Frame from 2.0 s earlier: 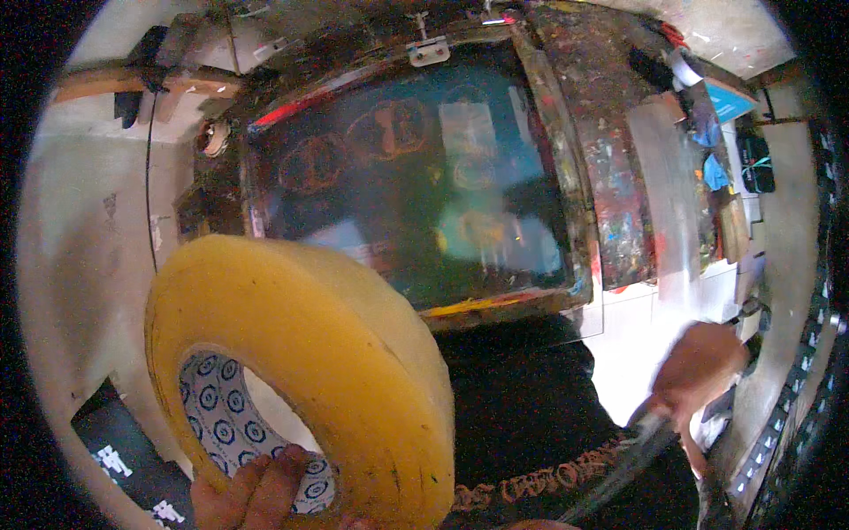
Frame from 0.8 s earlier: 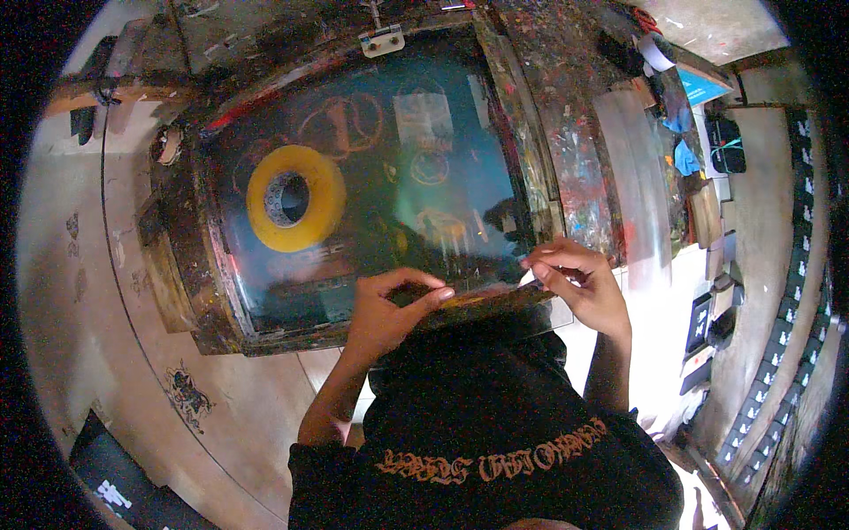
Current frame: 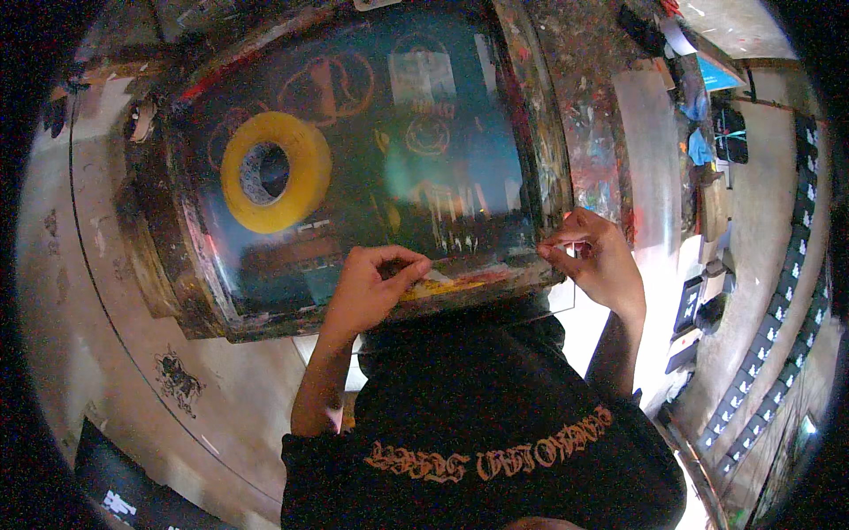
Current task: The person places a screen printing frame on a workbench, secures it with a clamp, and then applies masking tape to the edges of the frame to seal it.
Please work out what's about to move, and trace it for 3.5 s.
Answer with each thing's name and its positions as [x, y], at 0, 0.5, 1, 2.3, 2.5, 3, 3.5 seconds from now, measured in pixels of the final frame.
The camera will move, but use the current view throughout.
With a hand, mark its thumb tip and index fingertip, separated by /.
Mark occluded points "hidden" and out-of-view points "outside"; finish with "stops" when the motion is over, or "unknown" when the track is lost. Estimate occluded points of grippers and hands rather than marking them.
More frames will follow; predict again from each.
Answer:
strip of clear tape: [486, 269] [481, 266] [476, 265] [480, 291] [481, 296] [477, 290] [462, 304]
left hand: [427, 268]/[421, 265] [430, 262]/[421, 260] [428, 261]/[417, 260] [482, 327]/[464, 286] [476, 327]/[460, 295] [465, 323]/[443, 292] [359, 268]/[315, 239]
right hand: [547, 254]/[548, 248] [545, 251]/[545, 242] [535, 245]/[539, 240] [505, 300]/[503, 282] [500, 313]/[510, 290] [503, 315]/[517, 286] [378, 190]/[379, 125]

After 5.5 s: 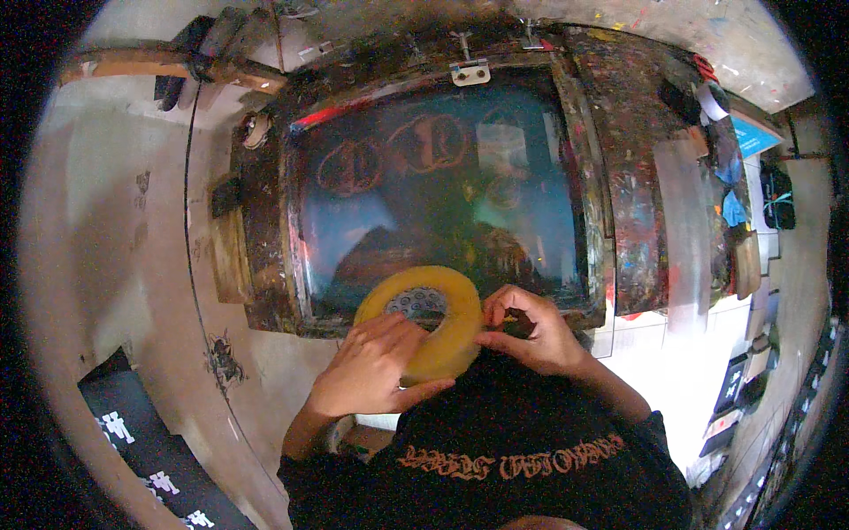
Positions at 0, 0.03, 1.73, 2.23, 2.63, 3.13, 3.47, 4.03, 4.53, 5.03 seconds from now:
yellowish roll of clear tape: [419, 322] [418, 321] [279, 355] [332, 174] [340, 181] stops
strip of clear tape: hidden hidden [590, 335] [578, 200] [531, 148] [527, 141] [514, 141] [507, 142] stops
left hand: [448, 382]/[420, 344] [449, 382]/[421, 342] [339, 412]/[348, 387] [358, 184]/[362, 166] [456, 188]/[425, 134] [482, 146]/[480, 141] [474, 147]/[469, 144] [471, 153]/[461, 137] [469, 155]/[451, 134] [468, 160]/[449, 135]
right hand: [481, 340]/[487, 318] [485, 338]/[493, 319] [646, 307]/[656, 309] [624, 208]/[629, 199] [583, 143]/[589, 137] [576, 140]/[572, 127] [556, 143]/[556, 135] [552, 151]/[542, 125] [556, 149]/[539, 128] [558, 154]/[549, 138]

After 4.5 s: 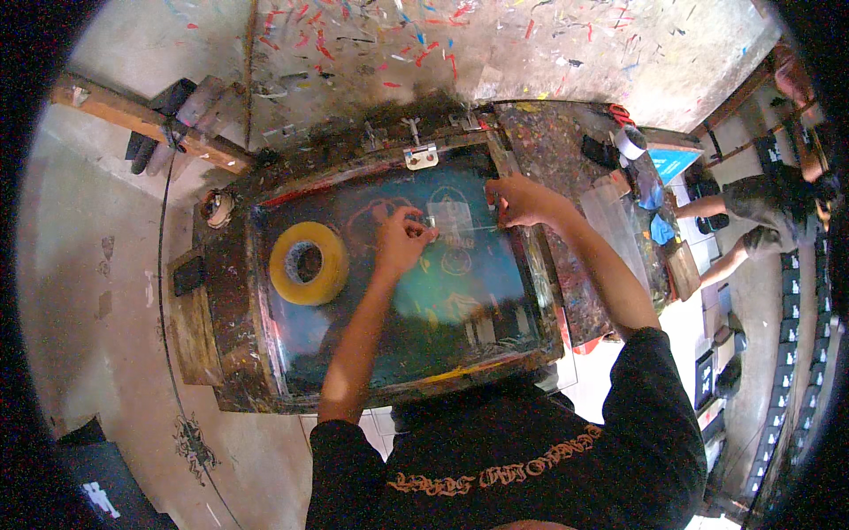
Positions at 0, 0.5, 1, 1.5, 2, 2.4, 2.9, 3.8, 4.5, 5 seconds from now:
yellowish roll of clear tape: [308, 262] [308, 262] [308, 262] [308, 262] [308, 262] [308, 262] [309, 263] [300, 383] [293, 325] [306, 256]
strip of clear tape: [464, 219] [464, 219] [465, 222] [467, 228] [468, 231] [470, 236] [474, 226] stops
strip of clear tape: hidden hidden hidden hidden hidden hidden hidden [620, 457] [547, 301] [507, 214]
left hand: [436, 232]/[419, 215] [435, 236]/[418, 216] [431, 232]/[419, 210] [442, 248]/[444, 227] [461, 259]/[446, 232] [457, 261]/[431, 230] [345, 299]/[317, 280] [469, 500]/[478, 463] [347, 353]/[325, 311] [341, 266]/[337, 247]
right hand: [508, 218]/[493, 202] [510, 222]/[500, 210] [503, 228]/[494, 208] [493, 218]/[492, 212] [489, 249]/[495, 242] [487, 256]/[504, 235] [357, 258]/[349, 232] [672, 413]/[677, 409] [571, 296]/[575, 292] [539, 210]/[536, 201]

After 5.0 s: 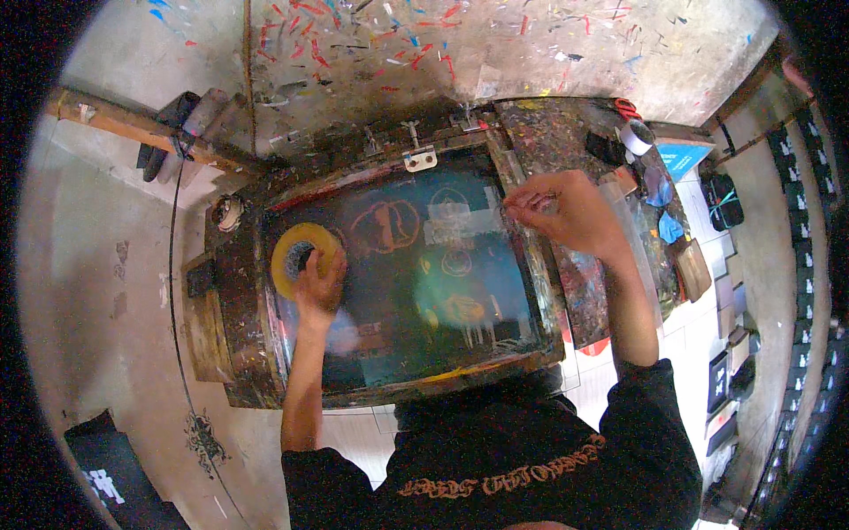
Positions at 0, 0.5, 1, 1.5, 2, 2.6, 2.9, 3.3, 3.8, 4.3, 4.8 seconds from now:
yellowish roll of clear tape: [306, 261] [306, 266] [306, 266] [306, 266] [306, 266] [306, 266] [306, 266] [303, 269] [322, 298] [288, 357] [248, 434]
strip of clear tape: [480, 219] [453, 206] [459, 203] [459, 203] [460, 204] [458, 205] [454, 206] [459, 214] stops
strip of clear tape: hidden hidden hidden hidden hidden hidden hidden hidden hidden [481, 395] [579, 488]
left hand: [336, 270]/[332, 253] [425, 221]/[421, 213] [430, 216]/[425, 214] [434, 219]/[424, 218] [436, 220]/[428, 220] [433, 218]/[415, 210] [426, 213]/[410, 208] [336, 286]/[304, 265] [349, 327]/[320, 300] [361, 429]/[326, 378] outside/[321, 522]
right hand: [515, 213]/[513, 204] [488, 196]/[481, 188] [490, 201]/[482, 186] [494, 203]/[484, 186] [497, 204]/[491, 193] [493, 198]/[489, 192] [480, 196]/[476, 187] [361, 260]/[345, 225] [369, 290]/[366, 282] [578, 373]/[584, 367] [602, 398]/[608, 389]

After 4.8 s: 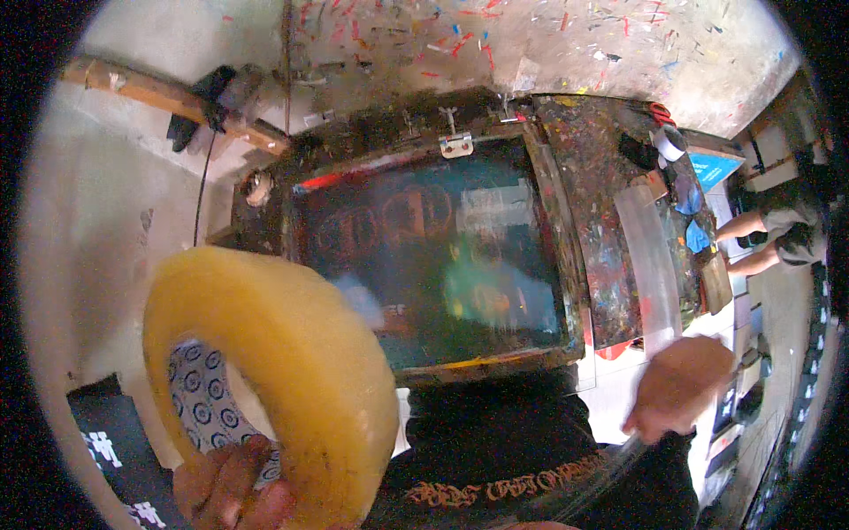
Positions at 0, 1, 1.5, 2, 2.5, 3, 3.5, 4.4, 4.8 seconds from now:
yellowish roll of clear tape: [269, 391] [254, 254] stops
strip of clear tape: [594, 480] [501, 305] [479, 200] [494, 175] [492, 171] [487, 170] [486, 168] [492, 180] [507, 193]
left hand: [355, 514]/[339, 488] [266, 248]/[248, 241] [435, 231]/[417, 197] [468, 185]/[463, 185] [464, 183]/[455, 170] [461, 185]/[447, 166] [465, 182]/[449, 165] [473, 188]/[473, 180] [475, 200]/[481, 191]
right hand: [627, 389]/[633, 382] [543, 303]/[542, 294] [522, 205]/[510, 192] [526, 179]/[522, 171] [528, 180]/[518, 163] [528, 176]/[520, 166] [524, 164]/[519, 156] [540, 189]/[535, 181] [549, 195]/[546, 187]

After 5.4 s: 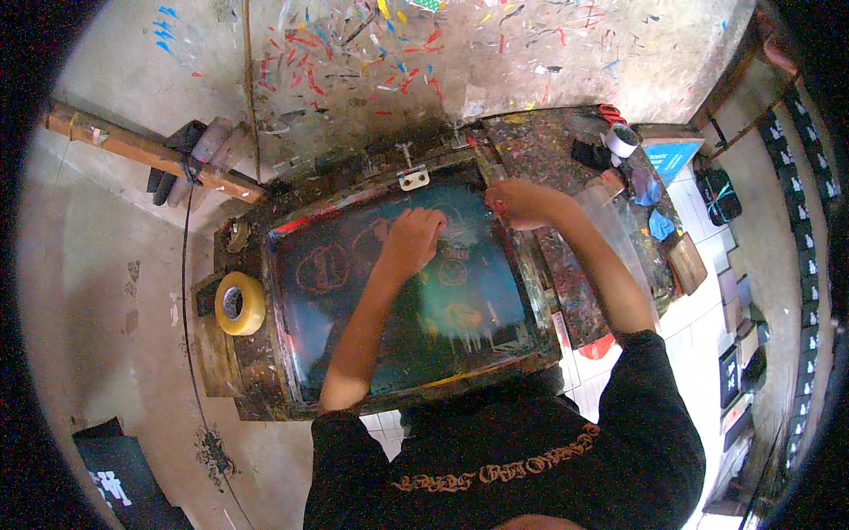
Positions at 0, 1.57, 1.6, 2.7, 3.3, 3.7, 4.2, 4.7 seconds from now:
strip of clear tape: [466, 219] [454, 224] [453, 223] [457, 221] [453, 221] [449, 225] [452, 229] [449, 251]
left hand: [436, 230]/[440, 223] [418, 227]/[421, 223] [418, 229]/[421, 224] [430, 237]/[418, 228] [431, 243]/[425, 228] [431, 238]/[428, 225] [433, 245]/[438, 232] [371, 307]/[368, 287]
right hand: [510, 216]/[499, 209] [499, 214]/[488, 210] [497, 216]/[486, 211] [485, 225]/[491, 213] [487, 235]/[473, 208] [477, 234]/[465, 210] [478, 229]/[461, 214] [472, 287]/[462, 256]

